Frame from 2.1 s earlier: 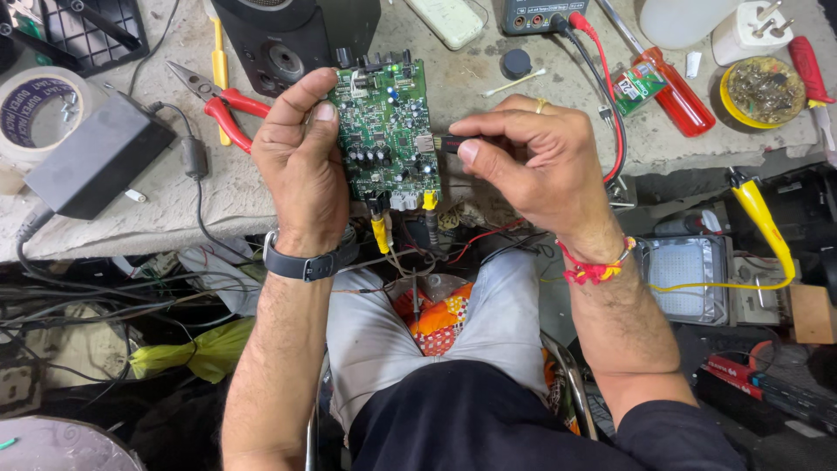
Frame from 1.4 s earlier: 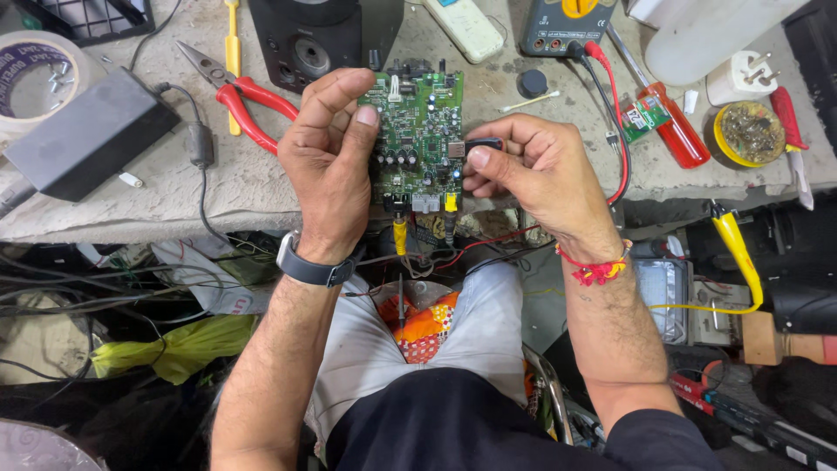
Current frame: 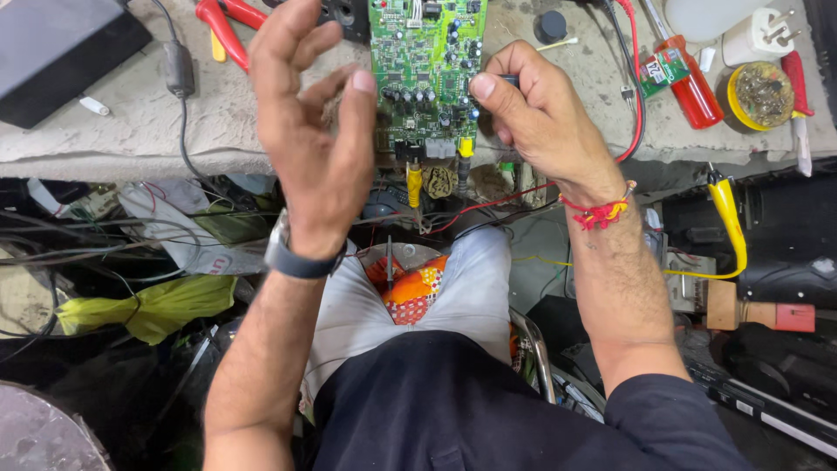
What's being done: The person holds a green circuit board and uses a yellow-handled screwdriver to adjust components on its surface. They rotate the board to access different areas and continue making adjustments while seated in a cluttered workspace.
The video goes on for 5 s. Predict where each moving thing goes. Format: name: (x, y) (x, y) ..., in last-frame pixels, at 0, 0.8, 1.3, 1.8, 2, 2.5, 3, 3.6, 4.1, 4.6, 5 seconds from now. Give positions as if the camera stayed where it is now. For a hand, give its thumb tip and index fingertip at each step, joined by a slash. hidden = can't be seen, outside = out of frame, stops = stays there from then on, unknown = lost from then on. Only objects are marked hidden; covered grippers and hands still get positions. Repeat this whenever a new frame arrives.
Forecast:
black and red USB flash drive: (505, 80) (498, 84) (494, 85) stops
left hand: (367, 82)/(319, 16) (433, 181)/(441, 141) (417, 227)/(446, 121) (412, 224)/(450, 123) (417, 173)/(451, 125) (415, 168)/(428, 135) (417, 169)/(431, 138) (427, 176)/(447, 137) (430, 177)/(448, 129) (437, 175)/(459, 121) (435, 179)/(448, 130)

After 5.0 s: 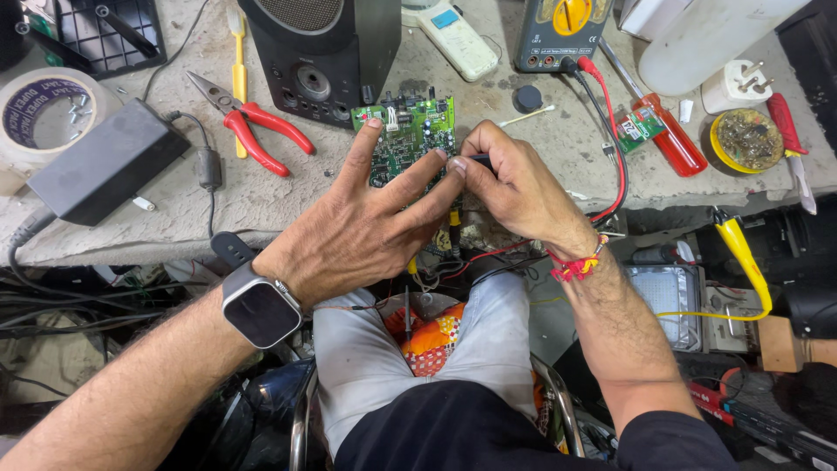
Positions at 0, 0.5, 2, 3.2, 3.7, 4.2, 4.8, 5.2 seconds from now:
left hand: (430, 243)/(439, 198) (429, 243)/(443, 195) (413, 241)/(417, 213) stops

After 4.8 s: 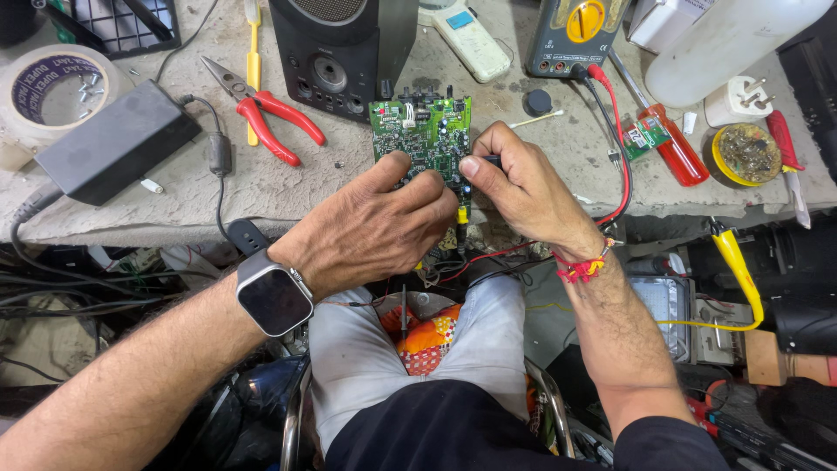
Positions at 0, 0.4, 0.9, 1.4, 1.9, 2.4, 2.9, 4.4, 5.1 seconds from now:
left hand: (424, 232)/(422, 214) (426, 232)/(422, 212) (424, 232)/(418, 213) (427, 231)/(423, 210) (428, 233)/(430, 209) (408, 221)/(423, 189) (362, 157)/(315, 116) (394, 223)/(390, 198) (392, 223)/(388, 202)
right hand: (466, 164)/(483, 168) (465, 164)/(483, 168) (466, 165)/(482, 168) (468, 164)/(484, 169) (469, 163)/(485, 169) (469, 164)/(484, 170) (474, 164)/(486, 171) (482, 154)/(478, 159) (487, 162)/(476, 157)

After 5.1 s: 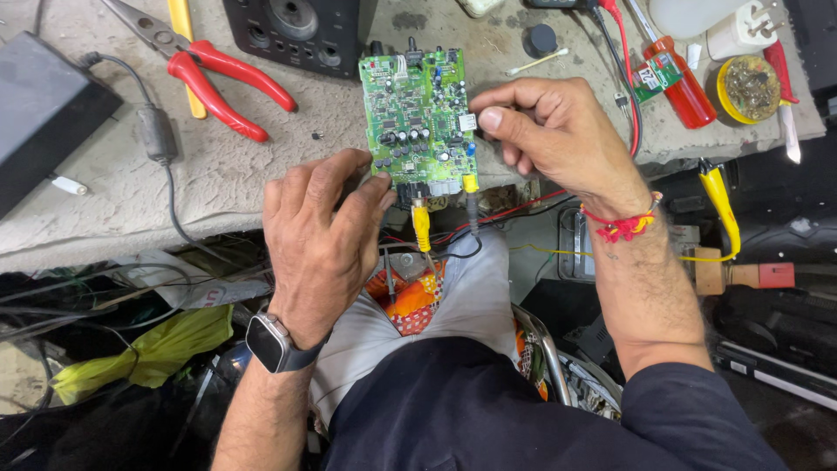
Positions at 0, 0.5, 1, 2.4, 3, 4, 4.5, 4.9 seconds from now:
black and red USB flash drive: (481, 118) (502, 89) (504, 36) (504, 36) (504, 36) (504, 36) hidden hidden
left hand: (387, 199)/(383, 177) (386, 199)/(383, 176) (381, 203)/(382, 176) (338, 162)/(344, 153) (306, 173)/(297, 163) (287, 272)/(288, 269) (247, 291)/(254, 290) (353, 303)/(350, 303)
right hand: (488, 116)/(472, 110) (514, 85)/(500, 80) (541, 1)/outside (408, 294)/(433, 222) (494, 249)/(504, 226) unknown

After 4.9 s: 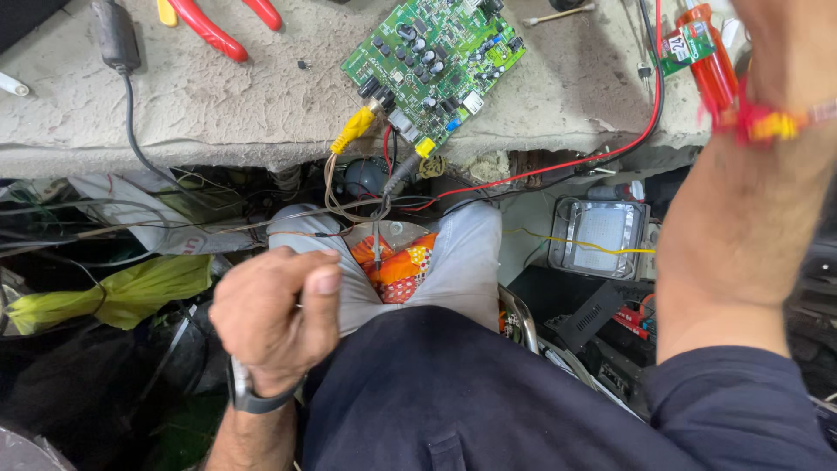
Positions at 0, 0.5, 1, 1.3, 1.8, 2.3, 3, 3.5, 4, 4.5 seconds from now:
yellow-handled soldering iron: (727, 196) (727, 196) (727, 196) (727, 196) (727, 196) (727, 196) (727, 196) (727, 196) (731, 185) (771, 266)
tiny piece of wire: hidden (492, 200) (480, 210) (482, 219) (486, 221) (490, 215) hidden hidden hidden hidden
left hand: (328, 257)/(325, 257) (486, 246)/(484, 191) (466, 221)/(476, 201) (470, 219)/(477, 214) (476, 232)/(471, 224) (491, 239)/(494, 221) (453, 213)/(457, 196) (410, 159)/(430, 131) (398, 155)/(418, 130) (413, 139)/(411, 125)

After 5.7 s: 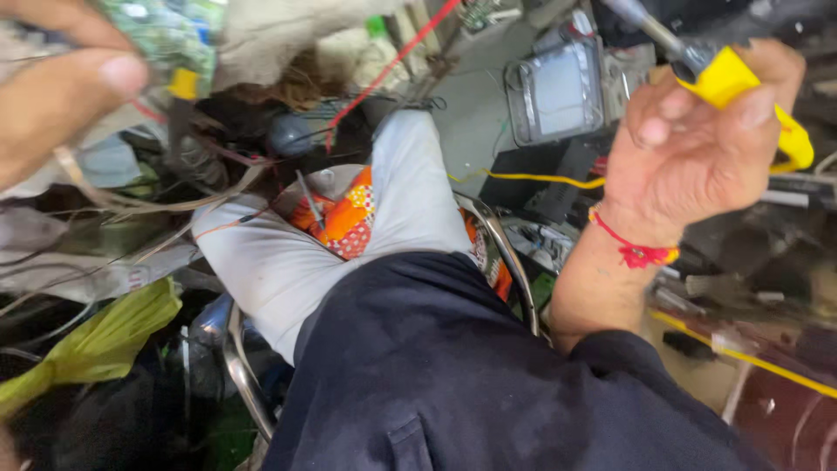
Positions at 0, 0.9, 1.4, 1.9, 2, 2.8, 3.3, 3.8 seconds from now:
yellow-handled soldering iron: (732, 85) (640, 111) (581, 99) (554, 91) (548, 89) (503, 101) (491, 98) (484, 93)
left hand: (191, 63)/(160, 30) (177, 68)/(160, 58) (160, 48)/(163, 51) (163, 52)/(173, 41) (164, 52)/(170, 33) (163, 49)/(149, 20) (179, 43)/(163, 14) (179, 50)/(167, 19)
right hand: (769, 111)/(734, 93) (659, 110)/(645, 97) (601, 94)/(593, 66) (579, 85)/(571, 55) (574, 86)/(566, 55) (524, 94)/(517, 68) (509, 93)/(506, 64) (502, 84)/(502, 52)

